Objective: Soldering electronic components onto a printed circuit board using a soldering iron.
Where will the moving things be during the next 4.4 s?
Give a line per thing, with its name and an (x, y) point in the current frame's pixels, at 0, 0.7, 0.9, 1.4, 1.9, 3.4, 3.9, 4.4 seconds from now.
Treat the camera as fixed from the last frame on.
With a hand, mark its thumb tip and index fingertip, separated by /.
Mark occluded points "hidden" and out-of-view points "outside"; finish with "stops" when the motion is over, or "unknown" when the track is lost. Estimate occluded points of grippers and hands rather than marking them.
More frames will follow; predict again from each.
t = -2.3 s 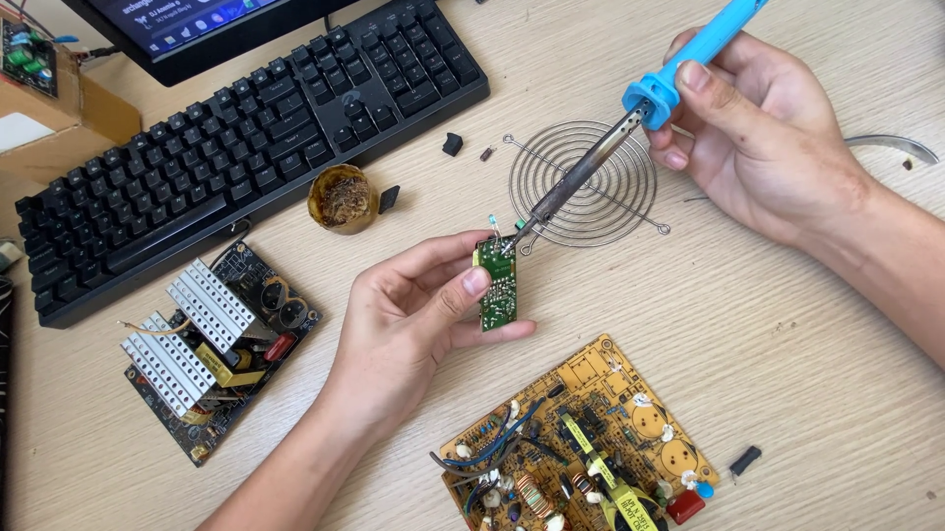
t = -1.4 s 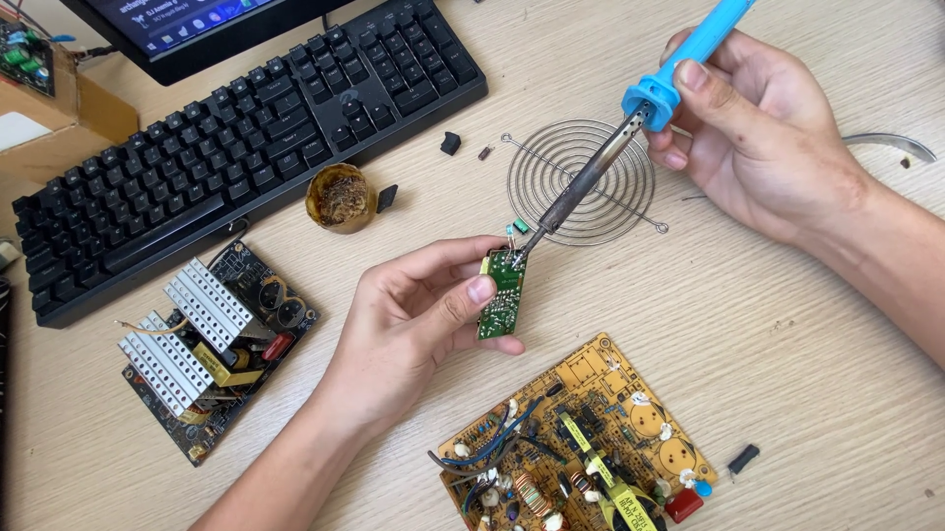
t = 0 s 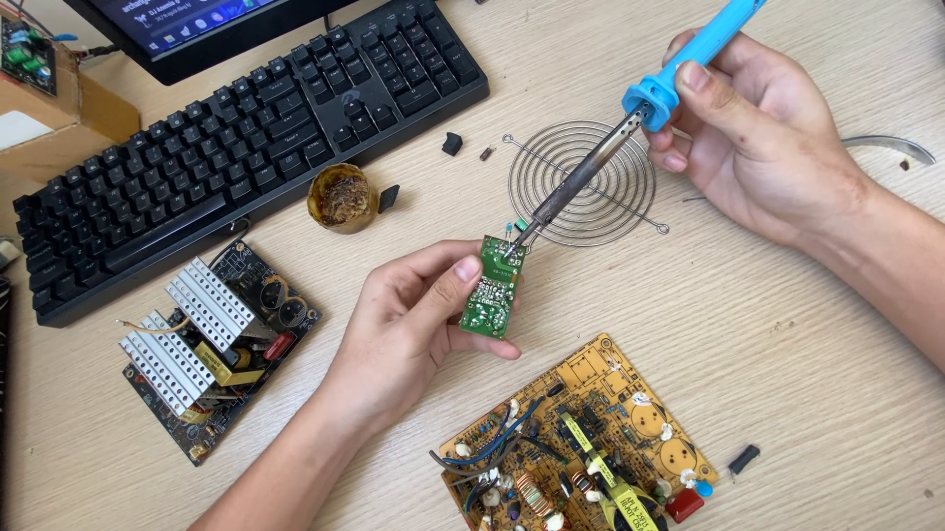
small green circuit board: (493, 288) (488, 298) (487, 298) (487, 298) (487, 301) (488, 308) (490, 309) (501, 310)
blue-handled soldering iron: (638, 118) (634, 127) (633, 128) (633, 130) (637, 135) (642, 138) stops
left hand: (475, 271)/(503, 258) (473, 270)/(514, 281) (473, 269)/(511, 285) (473, 270)/(513, 284) (475, 274)/(513, 286) (478, 279)/(513, 293) (478, 282)/(516, 284) (486, 290)/(520, 278)
right hand: (682, 74)/(677, 61) (673, 83)/(663, 75) (672, 81)/(665, 75) (673, 84)/(662, 81) (676, 86)/(671, 84) (685, 92)/(671, 77) (686, 99)/(672, 79) (691, 92)/(675, 74)

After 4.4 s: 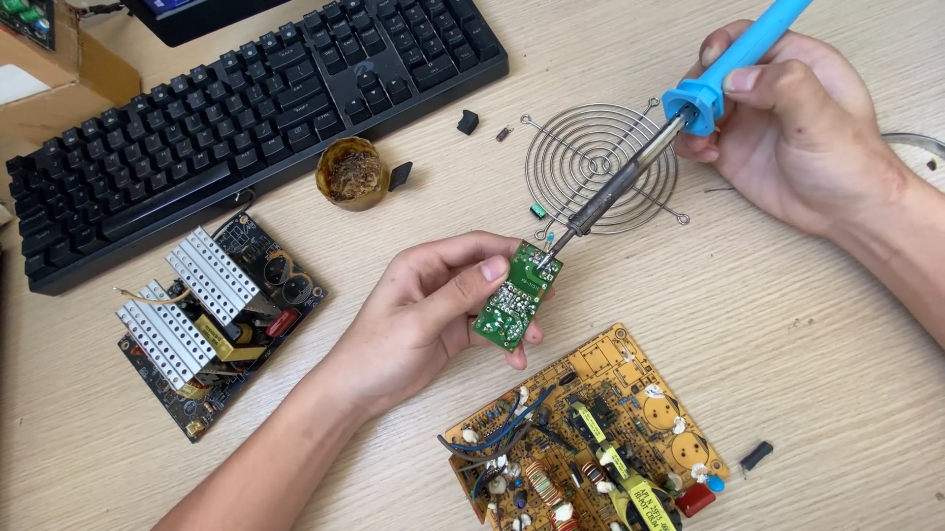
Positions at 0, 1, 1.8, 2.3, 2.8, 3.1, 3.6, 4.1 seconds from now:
small green circuit board: (517, 296) (514, 296) (513, 294) (511, 294) (500, 287) stops
left hand: (503, 274)/(537, 264) (503, 273)/(536, 273) (504, 270)/(535, 273) (502, 266)/(535, 269) (491, 258)/(523, 272) stops
right hand: (725, 78)/(708, 59) (716, 80)/(705, 66) (716, 70)/(707, 65) (712, 75)/(702, 68) (710, 70)/(704, 70) stops

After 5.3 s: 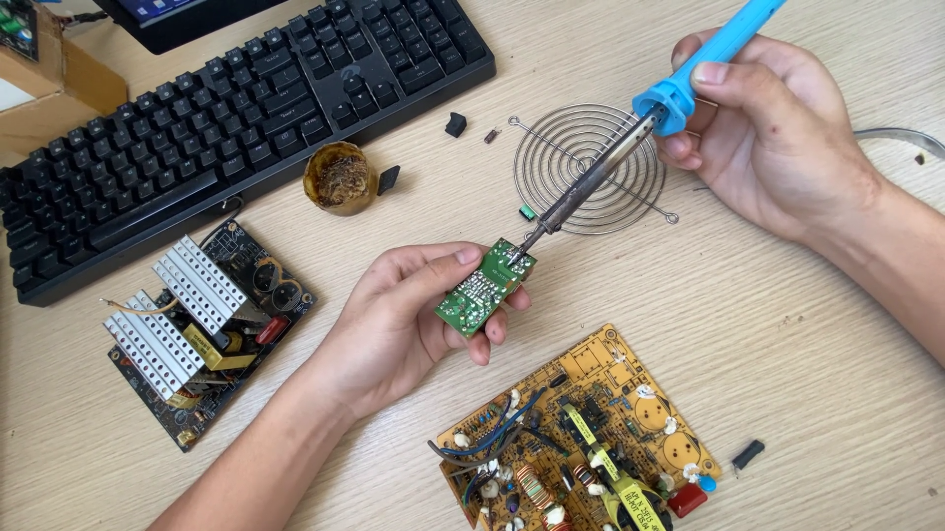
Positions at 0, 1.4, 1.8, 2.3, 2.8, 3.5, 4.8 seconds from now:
small green circuit board: (486, 288) (504, 291) (510, 298) (520, 320) (518, 308) (515, 305) (517, 293)
left hand: (479, 257)/(516, 275) (491, 273)/(519, 255) (496, 283)/(529, 264) (512, 305)/(538, 282) (507, 291)/(527, 269) (507, 295)/(533, 262) (504, 287)/(519, 247)

